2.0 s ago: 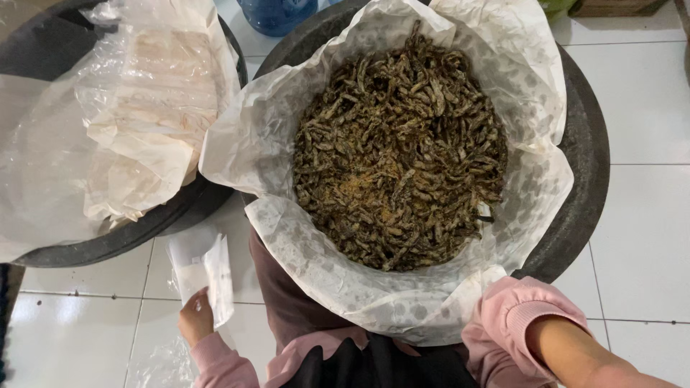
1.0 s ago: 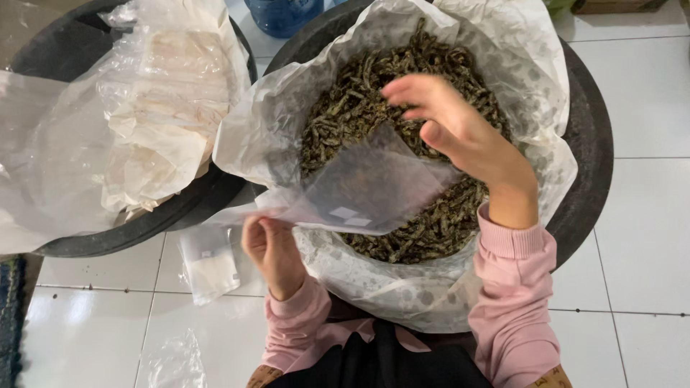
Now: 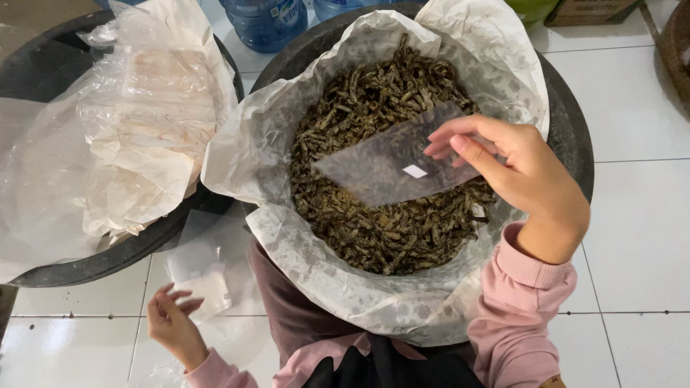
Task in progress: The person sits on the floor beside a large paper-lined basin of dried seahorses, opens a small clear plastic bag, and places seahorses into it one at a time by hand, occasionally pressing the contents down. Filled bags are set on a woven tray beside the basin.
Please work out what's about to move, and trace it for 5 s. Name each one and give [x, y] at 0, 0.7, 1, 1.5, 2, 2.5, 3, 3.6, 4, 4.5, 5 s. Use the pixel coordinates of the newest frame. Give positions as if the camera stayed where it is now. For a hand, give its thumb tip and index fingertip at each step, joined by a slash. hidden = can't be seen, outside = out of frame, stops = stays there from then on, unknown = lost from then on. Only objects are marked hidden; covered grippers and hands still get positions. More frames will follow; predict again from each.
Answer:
small clear plastic bag with white label: [397, 162] [395, 168] [381, 185] [391, 178] [389, 163] [406, 175] [411, 130] [423, 126] [413, 135] [383, 127] [385, 123]
small clear plastic bag with white label: [210, 253] [228, 267] [228, 267] hidden hidden hidden hidden hidden hidden hidden hidden
left hand: [162, 294]/[173, 286] [196, 322]/[188, 323] [264, 252]/[213, 257] [440, 205]/[385, 159] [422, 189]/[383, 132] [430, 206]/[398, 138] [405, 174]/[393, 155] [396, 167]/[401, 164] [397, 167]/[395, 188] [397, 170]/[392, 181] [405, 181]/[394, 190]
right hand: [454, 148]/[436, 138] [439, 152]/[427, 142] [417, 165]/[407, 154] [415, 181]/[416, 165] [425, 184]/[418, 174] [417, 181]/[418, 179] [406, 176]/[420, 175] [399, 170]/[416, 172] [421, 158]/[429, 165] [411, 170]/[401, 143] [407, 172]/[397, 135]

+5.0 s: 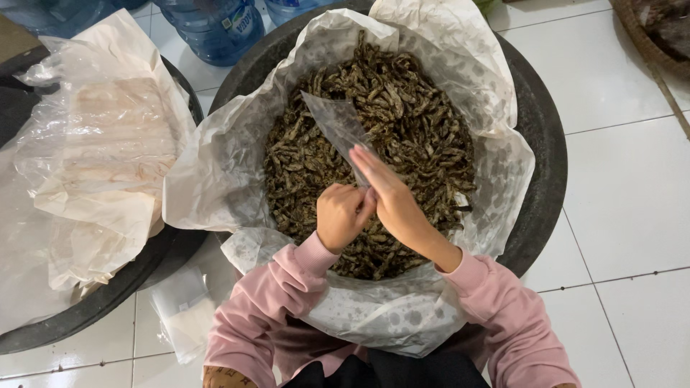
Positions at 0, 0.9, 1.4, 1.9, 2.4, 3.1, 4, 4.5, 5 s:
small clear plastic bag with white label: [342, 137] [367, 208] [358, 188] [342, 172] [335, 167] [333, 163] [315, 164] [286, 201] [313, 207]
round woven bamboo tray: hidden hidden hidden hidden hidden [674, 21] [684, 52] [673, 115] [641, 172]
left hand: [372, 194]/[363, 204] [356, 183]/[354, 177] [338, 164]/[342, 164] [324, 147]/[327, 151] [316, 143]/[325, 147] [315, 139]/[314, 142] [291, 143]/[294, 138] [256, 182]/[264, 159] [298, 181]/[279, 153]
right hand: [371, 185]/[354, 150] [364, 235]/[348, 208] outside outside outside outside outside [661, 213]/[654, 197] [583, 250]/[571, 245]

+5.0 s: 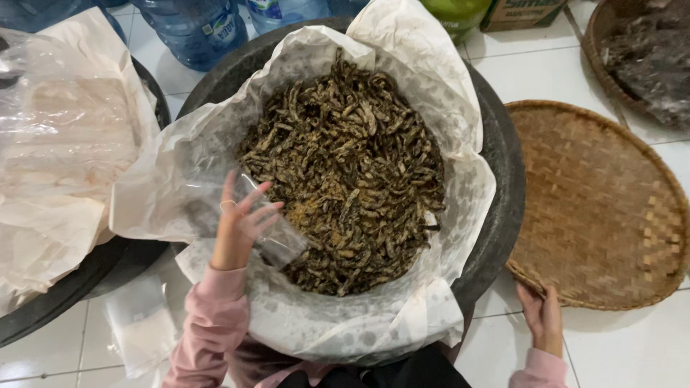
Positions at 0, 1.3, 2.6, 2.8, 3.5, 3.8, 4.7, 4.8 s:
small clear plastic bag with white label: [264, 224] [307, 235] [269, 160] [275, 167] [295, 175] [299, 175] [280, 149] [281, 149]
round woven bamboo tray: [588, 205] [572, 203] stops
left hand: [246, 197]/[233, 166] [342, 267]/[325, 202] [264, 163]/[247, 125] [248, 144]/[255, 127] [293, 154]/[294, 148] [286, 152]/[264, 138] [231, 133]/[255, 130] [233, 134]/[258, 130]
right hand: [536, 276]/[527, 271] [342, 240]/[354, 207] [363, 232]/[368, 213] [325, 229]/[315, 214] [302, 214]/[305, 162] [309, 212]/[308, 161] [354, 216]/[349, 197] [353, 206]/[348, 196]

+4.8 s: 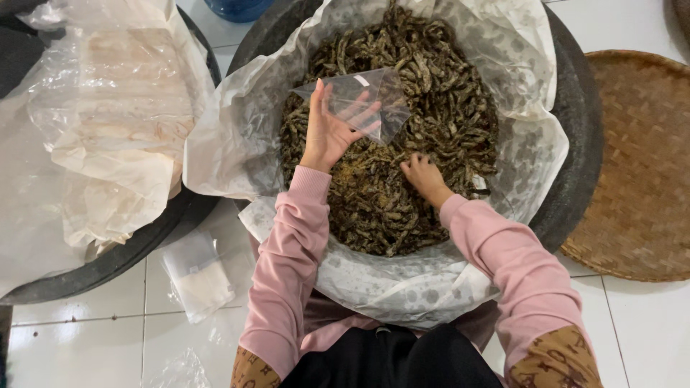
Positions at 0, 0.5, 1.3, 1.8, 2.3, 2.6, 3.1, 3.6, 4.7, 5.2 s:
small clear plastic bag with white label: [358, 103] [364, 104] [374, 116] [363, 114] [349, 94] [351, 98] [349, 95] [345, 103] [372, 120] [378, 122]
pinch of dried seahorses: hidden [421, 147] [431, 100] [391, 113] [345, 108] [344, 109] [340, 107] [337, 114] [361, 125] [361, 127]
pinch of dried seahorses: hidden hidden hidden hidden hidden hidden hidden [417, 74] [440, 129] [426, 116]
left hand: [316, 86]/[329, 82] [327, 87]/[332, 85] [343, 94]/[345, 108] [334, 96]/[345, 121] [308, 86]/[342, 91] [310, 86]/[345, 93] [309, 85]/[340, 94] [311, 91]/[329, 103] [335, 103]/[356, 110] [338, 99]/[365, 108]
right hand: [412, 167]/[408, 156] [428, 156]/[420, 145] [440, 100]/[447, 87] [403, 124]/[411, 115] [438, 74]/[431, 69] [425, 67]/[427, 59] [400, 76]/[406, 50] [400, 91]/[417, 62] [453, 146]/[451, 120] [428, 146]/[420, 121]

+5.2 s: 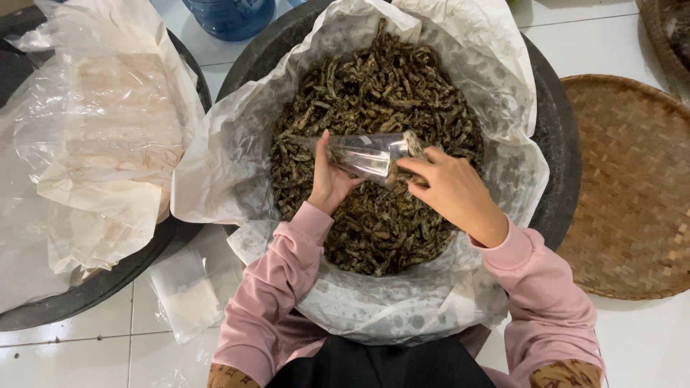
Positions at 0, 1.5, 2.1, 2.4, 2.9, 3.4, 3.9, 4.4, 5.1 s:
small clear plastic bag with white label: [363, 154] [327, 141] [332, 141] [337, 142] [335, 143] [330, 145] [328, 142] [340, 145] [326, 147]
pinch of dried seahorses: hidden [379, 164] [339, 143] hidden hidden hidden hidden hidden hidden
left hand: [324, 134]/[352, 139] [295, 126]/[327, 120] [312, 128]/[329, 115] [311, 128]/[338, 117] [313, 129]/[334, 110] [299, 128]/[326, 110] [296, 127]/[317, 111] [311, 132]/[343, 109] [293, 129]/[323, 111]
right hand: [409, 185]/[401, 161] [384, 177]/[374, 155] [362, 170]/[344, 148] [351, 170]/[335, 146] [341, 175]/[328, 151] [345, 199]/[341, 174] [364, 171]/[364, 150] [341, 181]/[325, 154] [387, 213]/[386, 192]

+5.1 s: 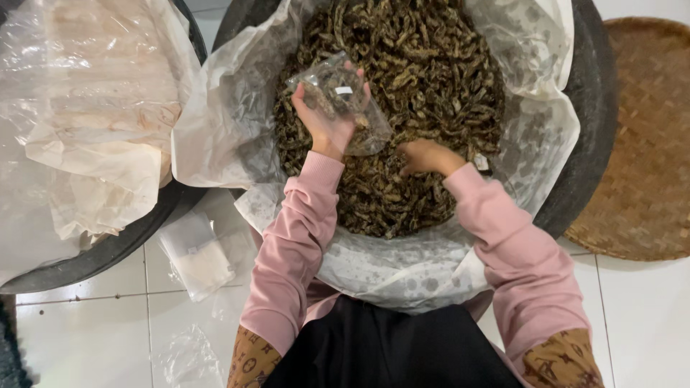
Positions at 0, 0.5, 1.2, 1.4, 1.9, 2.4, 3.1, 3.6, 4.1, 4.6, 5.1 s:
small clear plastic bag with white label: [337, 102] [340, 107] [344, 98] [346, 98] [332, 90] [340, 90] [336, 93] [343, 92] [338, 93] [335, 91] [341, 90]
pinch of dried seahorses: hidden hidden hidden [374, 184] [415, 155] [400, 120] [386, 115] [384, 113] [362, 114] [350, 98] [351, 96]
left hand: [301, 81]/[334, 60] [302, 91]/[328, 75] [304, 85]/[335, 67] [303, 80]/[339, 62] [278, 80]/[314, 53] [287, 83]/[321, 61] [290, 81]/[329, 59] [295, 81]/[334, 61] [289, 80]/[330, 58] [292, 78]/[338, 56] [300, 78]/[347, 59]
right hand: [401, 175]/[400, 153] [381, 209]/[364, 172] [380, 197]/[379, 195] [382, 193]/[384, 188] [436, 152]/[426, 134] [419, 120]/[421, 97] [389, 119]/[410, 83] [400, 106]/[403, 91] [372, 130]/[382, 108] [368, 109]/[375, 88] [367, 117]/[370, 100]

